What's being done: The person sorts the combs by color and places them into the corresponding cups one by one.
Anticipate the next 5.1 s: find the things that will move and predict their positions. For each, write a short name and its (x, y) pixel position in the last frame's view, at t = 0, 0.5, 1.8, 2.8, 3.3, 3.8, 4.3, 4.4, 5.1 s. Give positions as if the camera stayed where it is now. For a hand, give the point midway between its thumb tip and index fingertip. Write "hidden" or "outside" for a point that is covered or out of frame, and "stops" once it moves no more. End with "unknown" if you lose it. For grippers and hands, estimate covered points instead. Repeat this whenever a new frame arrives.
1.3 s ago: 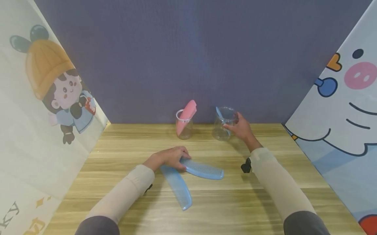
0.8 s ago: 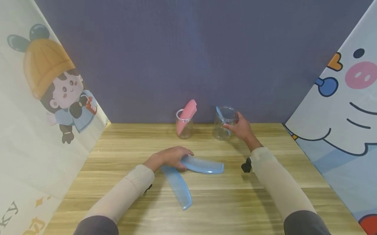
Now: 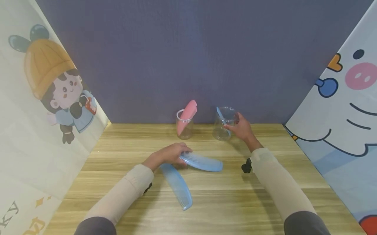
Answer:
translucent blue comb: (201, 163) (200, 158) (203, 124) (218, 111) (223, 119) stops
left hand: (191, 160) (190, 156) (196, 124) (209, 100) (206, 112) (182, 127) (176, 150) (175, 154) (171, 172)

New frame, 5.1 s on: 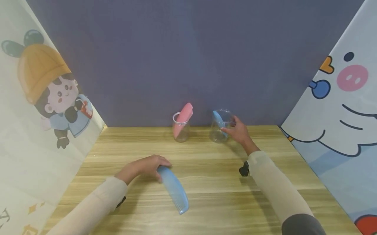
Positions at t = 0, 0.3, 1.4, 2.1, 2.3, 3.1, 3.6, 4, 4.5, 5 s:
translucent blue comb: (175, 189) (175, 190) (178, 184) (180, 178) (181, 174) (187, 147) (195, 127) (203, 116) (214, 110) (218, 112)
left hand: (167, 175) (167, 176) (166, 173) (168, 170) (170, 165) (174, 143) (183, 125) (193, 114) (206, 107) (210, 102)

